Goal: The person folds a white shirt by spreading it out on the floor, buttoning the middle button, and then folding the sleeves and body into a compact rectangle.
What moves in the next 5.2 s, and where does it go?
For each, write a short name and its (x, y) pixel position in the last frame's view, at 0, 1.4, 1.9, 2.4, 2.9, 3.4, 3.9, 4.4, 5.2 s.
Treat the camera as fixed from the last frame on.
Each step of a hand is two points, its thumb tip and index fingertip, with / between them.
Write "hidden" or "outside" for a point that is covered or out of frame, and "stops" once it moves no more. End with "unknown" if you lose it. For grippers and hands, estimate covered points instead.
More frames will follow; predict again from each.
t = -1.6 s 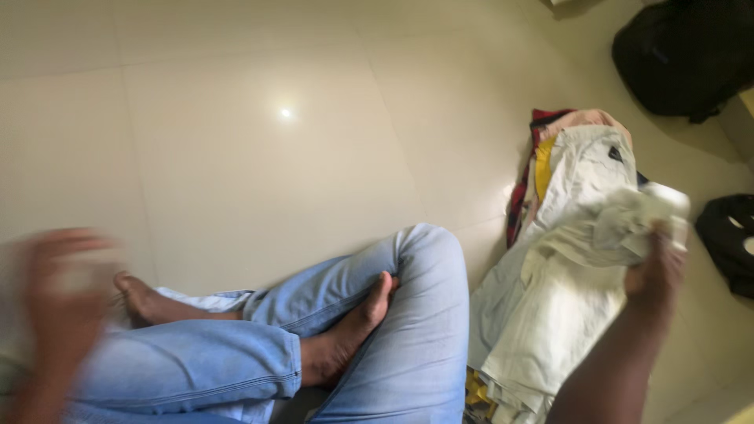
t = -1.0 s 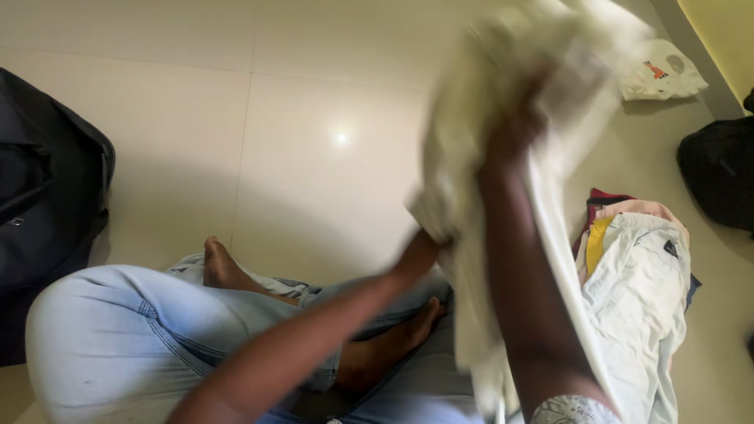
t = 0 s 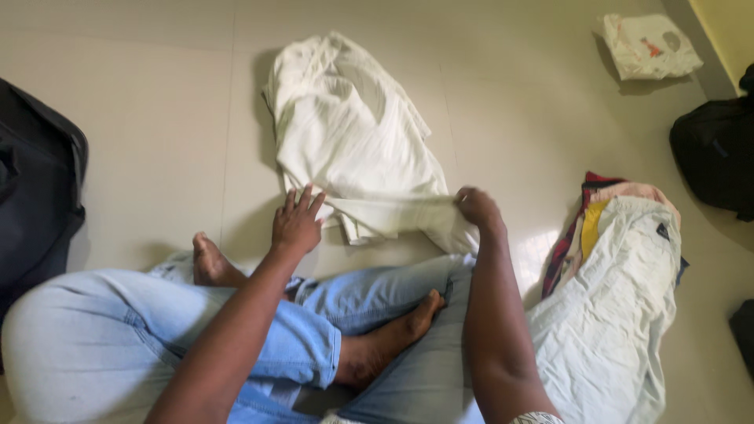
white long-sleeved button-up shirt: (351, 144) (371, 153) (358, 152) (347, 147) (332, 148) (330, 143) (330, 152) (349, 184) (357, 155)
left hand: (321, 220)/(321, 190) (337, 247)/(334, 223) (297, 235)/(294, 223) (306, 223)/(300, 215) (351, 240)/(339, 226) (335, 205)/(328, 214) (287, 192)/(296, 193) (292, 190)/(290, 196) (332, 117)/(337, 123)
right hand: (457, 199)/(460, 198) (501, 34)/(506, 27) (466, 210)/(493, 198) (505, 168)/(507, 167) (361, 175)/(358, 176) (361, 186)/(355, 183) (357, 218)/(365, 215) (492, 191)/(504, 183) (319, 242)/(312, 227)

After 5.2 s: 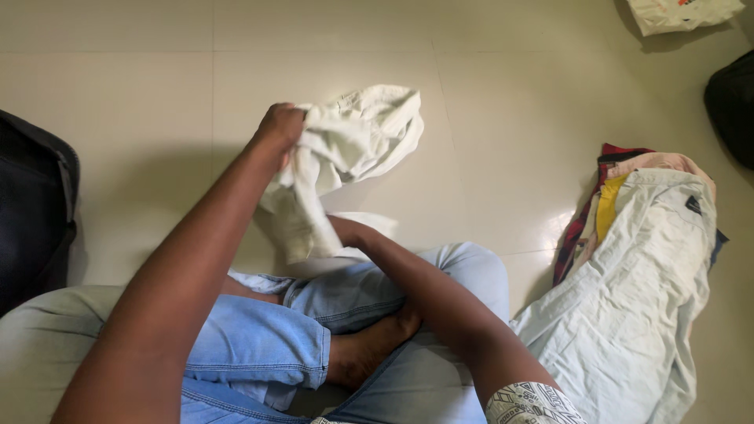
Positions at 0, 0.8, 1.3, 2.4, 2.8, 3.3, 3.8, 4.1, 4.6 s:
white long-sleeved button-up shirt: (333, 153) (344, 216) (346, 221) (319, 265) (550, 209) (577, 250) (341, 188) (317, 135) (318, 112)
left hand: (300, 116)/(308, 121) (322, 169)/(317, 171) (360, 135)/(343, 119) outside (441, 224)/(433, 120) (339, 332)/(366, 242) (226, 152)/(220, 128) (256, 188)/(234, 158) (297, 198)/(282, 170)
right hand: (304, 247)/(296, 231) (404, 151)/(418, 140) (384, 140)/(379, 132) (410, 138)/(506, 74) (552, 31)/outside (694, 86)/outside outside (408, 131)/(414, 128) (399, 182)/(404, 169)

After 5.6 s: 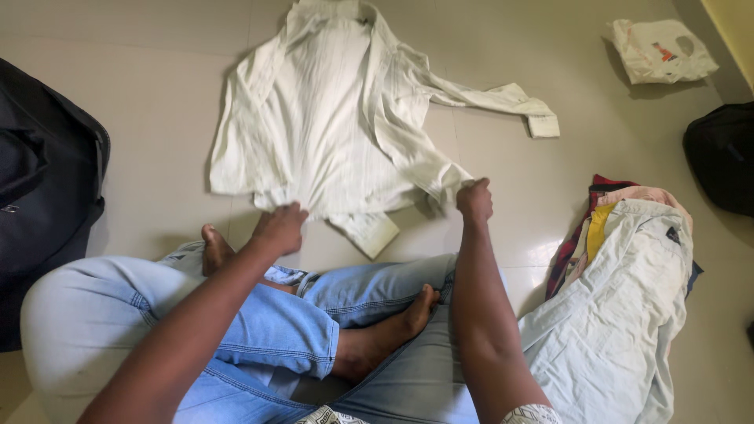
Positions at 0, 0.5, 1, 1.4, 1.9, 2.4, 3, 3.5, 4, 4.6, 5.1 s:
white long-sleeved button-up shirt: (336, 118) (330, 129) (333, 130) (340, 112) (343, 122) (335, 129) (341, 149) (329, 144) (320, 147) (335, 152) (340, 155)
left hand: (299, 234)/(304, 215) (344, 245)/(353, 237) (292, 243)/(298, 237) (97, 218)/(88, 216) (250, 194)/(245, 158) (292, 166)/(285, 140) (247, 234)/(258, 227) (305, 224)/(298, 208) (271, 221)/(271, 215) (281, 188)/(274, 182) (266, 123)/(253, 114)
right hand: (467, 183)/(476, 177) (374, 219)/(375, 209) (411, 172)/(411, 172) (429, 169)/(428, 170) (360, 222)/(359, 207) (362, 214)/(362, 214) (416, 201)/(418, 194) (414, 168)/(413, 161) (384, 193)/(391, 191) (370, 200)/(378, 200) (352, 225)/(362, 221)

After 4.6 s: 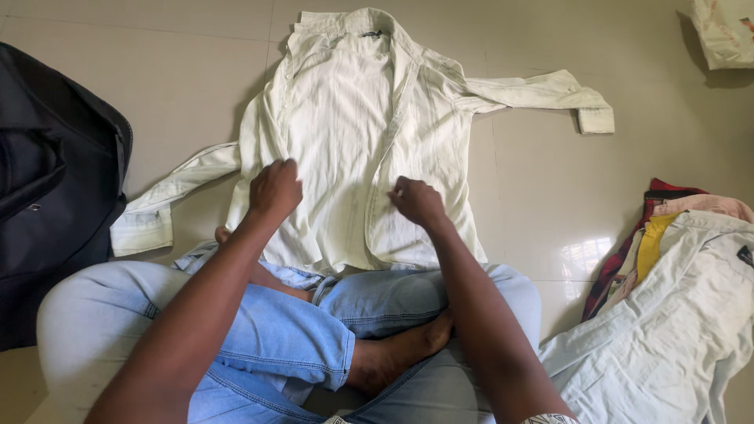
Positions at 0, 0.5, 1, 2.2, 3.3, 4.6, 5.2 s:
left hand: (298, 182)/(291, 177) (284, 111)/(271, 103) (322, 78)/(323, 72) (313, 211)/(318, 217) (290, 212)/(286, 199) (353, 232)/(349, 225) (346, 214)/(339, 212)
right hand: (390, 195)/(399, 195) (371, 221)/(382, 216) (368, 220)/(380, 217) (350, 198)/(345, 206) (372, 224)/(366, 221) (369, 218)/(373, 203) (402, 204)/(396, 189)

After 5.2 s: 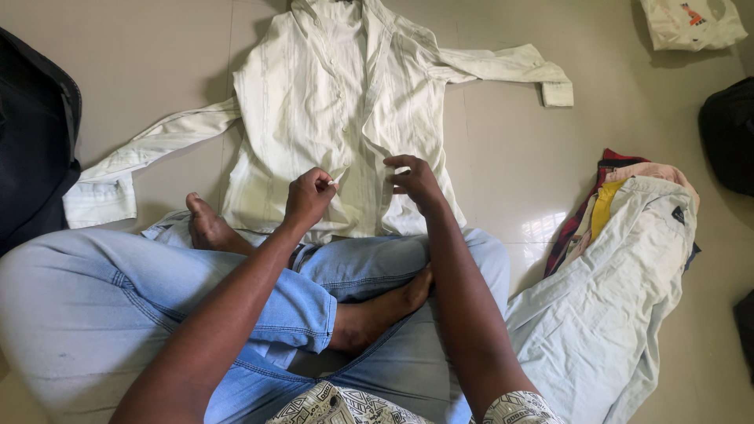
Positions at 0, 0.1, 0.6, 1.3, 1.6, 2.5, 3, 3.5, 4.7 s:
left hand: (337, 185)/(329, 183) (337, 185)/(330, 183) (340, 193)/(334, 183) (346, 194)/(335, 186) (356, 196)/(343, 189) (344, 190)/(343, 193) (349, 197)/(347, 194) stops
right hand: (392, 178)/(386, 163) (387, 182)/(383, 161) (392, 157)/(393, 146) (377, 184)/(377, 181) (370, 199)/(369, 193) (356, 200)/(351, 189) (360, 192)/(361, 180) stops

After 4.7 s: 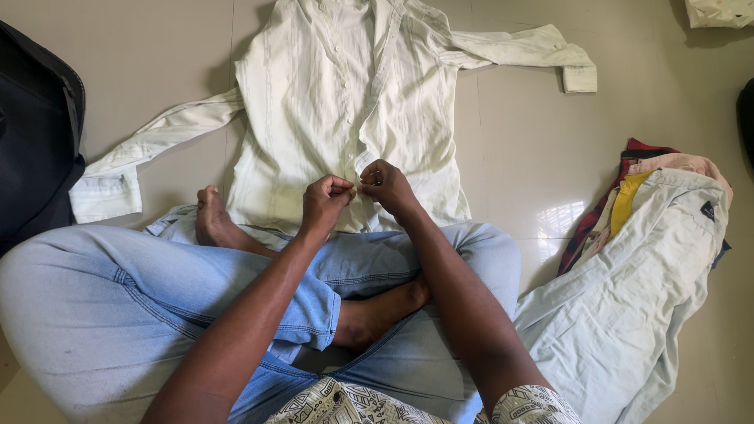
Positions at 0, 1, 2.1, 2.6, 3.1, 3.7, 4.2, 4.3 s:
left hand: (354, 191)/(352, 186) (351, 193)/(352, 188) (347, 183)/(348, 181) (343, 192)/(340, 181) (349, 232)/(329, 190) (341, 162)/(341, 160) stops
right hand: (361, 188)/(365, 178) (362, 191)/(364, 179) (356, 190)/(359, 183) (363, 193)/(362, 184) (389, 198)/(398, 161) (352, 165)/(359, 165) (363, 170)/(367, 151) (363, 169)/(368, 156)

